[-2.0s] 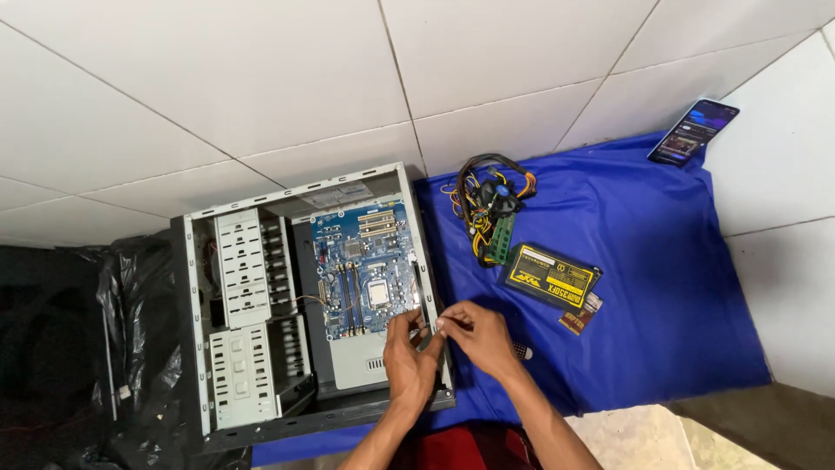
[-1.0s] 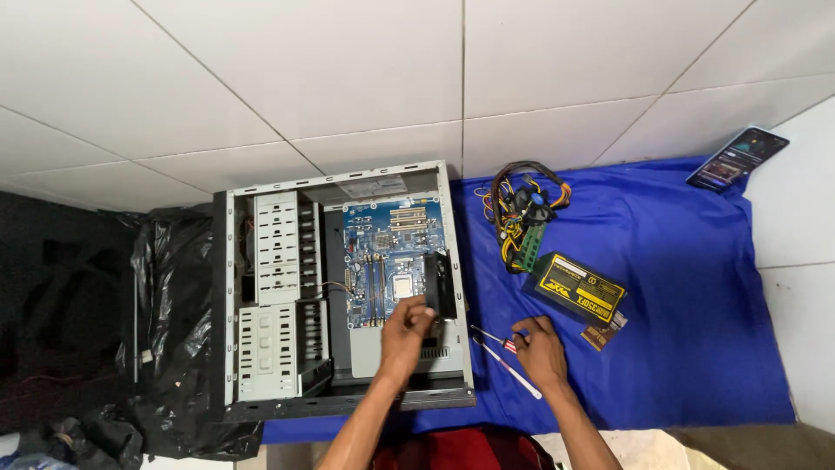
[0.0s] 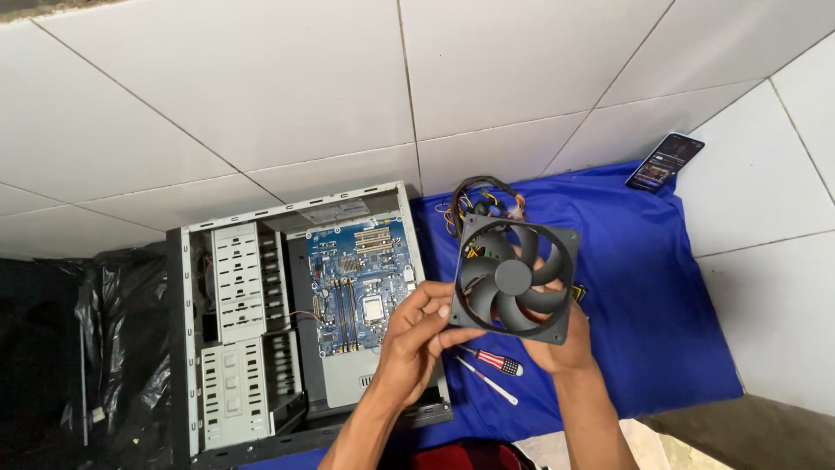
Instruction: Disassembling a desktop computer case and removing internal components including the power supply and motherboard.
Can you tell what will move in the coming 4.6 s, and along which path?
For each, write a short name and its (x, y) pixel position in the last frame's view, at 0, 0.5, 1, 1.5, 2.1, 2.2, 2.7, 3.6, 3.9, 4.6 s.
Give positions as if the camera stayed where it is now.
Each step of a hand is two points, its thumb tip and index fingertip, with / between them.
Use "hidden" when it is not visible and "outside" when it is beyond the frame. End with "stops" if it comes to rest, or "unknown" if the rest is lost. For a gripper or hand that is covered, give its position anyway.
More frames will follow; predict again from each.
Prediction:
black square case fan: (513, 278) (502, 230) (481, 233) (467, 234) stops
screwdriver with flag-patterned handle: (489, 359) (489, 359) (489, 359) (489, 359) (489, 359) (489, 359) (489, 359) (489, 359) (480, 363) (373, 362)
left hand: (451, 315)/(464, 296) (433, 302)/(440, 279) (341, 363)/(346, 348) (306, 354)/(311, 344) (297, 290)/(311, 281) (284, 283)/(291, 265) (291, 266)/(291, 260) (323, 351)/(328, 338) (325, 350)/(319, 331) (324, 349)/(319, 336)
right hand: (541, 275)/(512, 257) (514, 228)/(521, 204) (492, 229)/(505, 215) (444, 312)/(438, 298) (418, 379)/(417, 351) (415, 377)/(413, 351) (413, 384)/(409, 351) (496, 388)/(500, 376) (492, 379)/(495, 356) (383, 375)/(395, 354)

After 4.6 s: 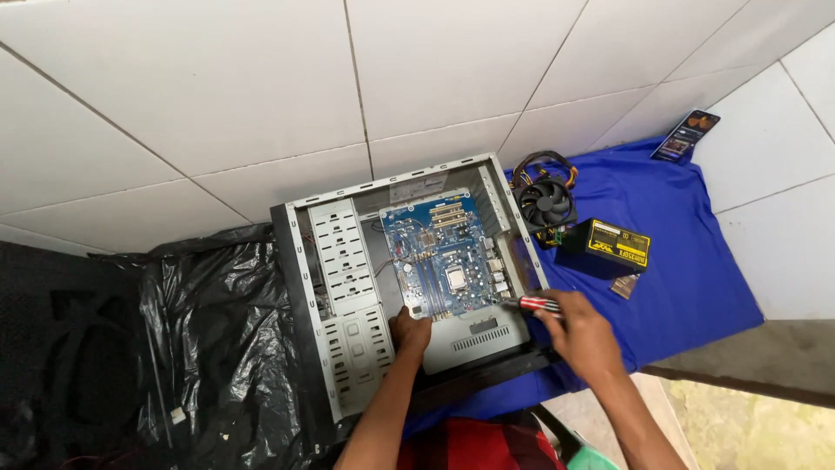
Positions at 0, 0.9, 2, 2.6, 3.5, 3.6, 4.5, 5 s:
screwdriver with flag-patterned handle: (532, 303) (446, 219) (414, 187) (411, 188) (414, 184) (414, 182) (408, 183) (421, 182)
left hand: (425, 320)/(410, 311) (425, 309)/(409, 303) (434, 306)/(404, 297) (435, 307)/(405, 297) (437, 289)/(423, 277) (424, 259)/(422, 247) (407, 204)/(410, 189) (403, 229)/(407, 232)
right hand: (541, 314)/(546, 296) (452, 225)/(453, 211) (424, 187)/(426, 196) (426, 184)/(420, 192) (405, 192)/(429, 179) (407, 193)/(426, 183) (413, 191)/(421, 187) (435, 197)/(433, 181)

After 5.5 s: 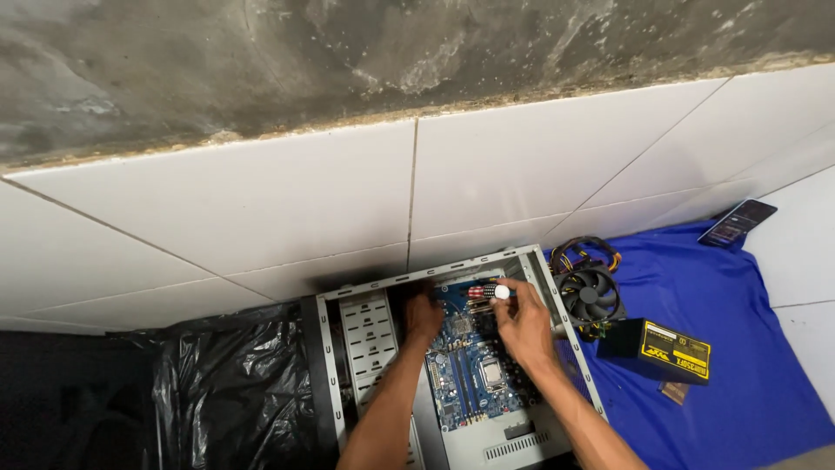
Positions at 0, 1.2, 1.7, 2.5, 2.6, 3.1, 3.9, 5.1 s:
screwdriver with flag-patterned handle: (481, 292) (588, 417) (628, 456) outside outside outside outside (749, 272)
blue motherboard: (476, 355) (483, 359) (502, 367) outside outside outside outside (649, 254)
left hand: (441, 305)/(436, 309) (419, 312)/(425, 315) (435, 334)/(444, 342) outside outside outside outside/(580, 464) (592, 439)/(582, 434)
right hand: (495, 304)/(499, 284) (612, 421)/(615, 402) (624, 425)/(631, 410) outside outside outside outside (733, 250)/(734, 238)

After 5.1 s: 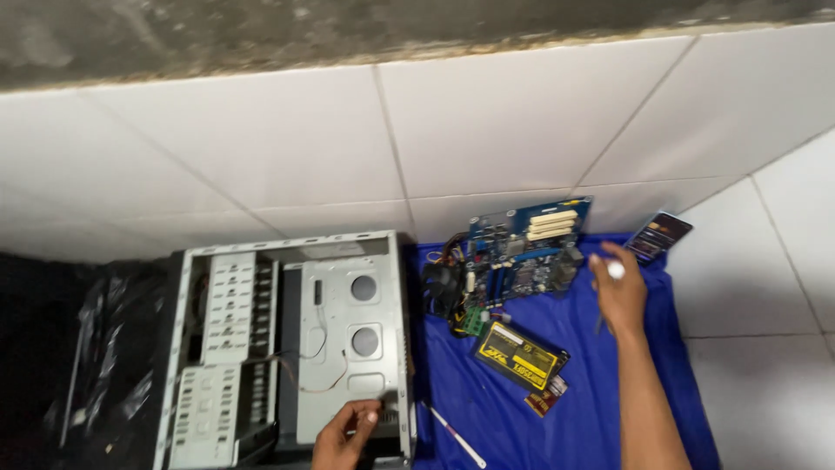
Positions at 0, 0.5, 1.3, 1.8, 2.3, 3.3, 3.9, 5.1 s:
screwdriver with flag-patterned handle: (611, 285) (578, 346) (527, 441) stops
black plastic front panel: (163, 359) (163, 359) (163, 359) (181, 359) (182, 359) (180, 364) (217, 371) (196, 364)
silver optical disc drive: hidden hidden hidden hidden outside outside hidden (163, 455)
left hand: (373, 411)/(378, 407) (287, 449)/(296, 442) (151, 424)/(158, 432) (162, 417)/(175, 429) (162, 415)/(168, 435) (150, 417)/(138, 447) (164, 256)/(178, 245) outside/(146, 441)

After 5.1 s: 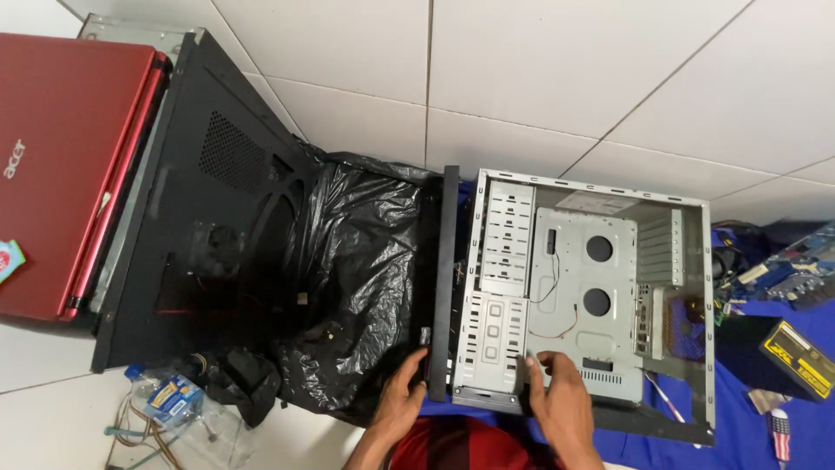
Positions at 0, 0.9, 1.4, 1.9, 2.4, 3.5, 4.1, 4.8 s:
black plastic front panel: (444, 283) (417, 278) (425, 283) (437, 286) (414, 286) (414, 286) (414, 286) hidden
silver optical disc drive: (450, 366) (402, 367) (376, 362) (361, 356) (395, 378) (775, 394) (753, 381) (785, 399)
left hand: (421, 385)/(427, 348) (375, 379)/(381, 357) (353, 381)/(351, 354) (334, 380)/(329, 348) (349, 396)/(346, 359) (630, 385)/(619, 359) (398, 309)/(393, 298) unknown
right hand: (532, 361)/(540, 362) (521, 356)/(530, 345) (428, 388)/(432, 353) (422, 400)/(446, 336) (440, 405)/(457, 335) (769, 412)/(800, 391) (759, 405)/(806, 377) (714, 428)/(756, 410)

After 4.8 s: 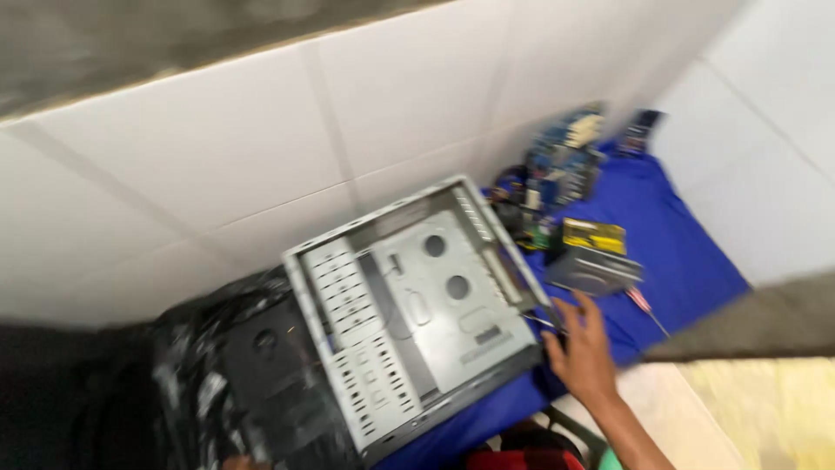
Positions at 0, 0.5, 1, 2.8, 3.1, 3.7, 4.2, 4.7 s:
open gray metal computer case: (417, 313) (417, 313) (417, 313) (417, 313) (417, 313) (417, 293) (332, 327) outside
black plastic front panel: hidden hidden (557, 140) (651, 224) (651, 224) hidden hidden hidden
right hand: (549, 331)/(558, 299) (524, 316)/(532, 286) (724, 264)/(709, 229) (679, 222)/(670, 221) (445, 340)/(433, 321) (370, 321)/(388, 338) (333, 349)/(337, 354) (188, 390)/(165, 407)

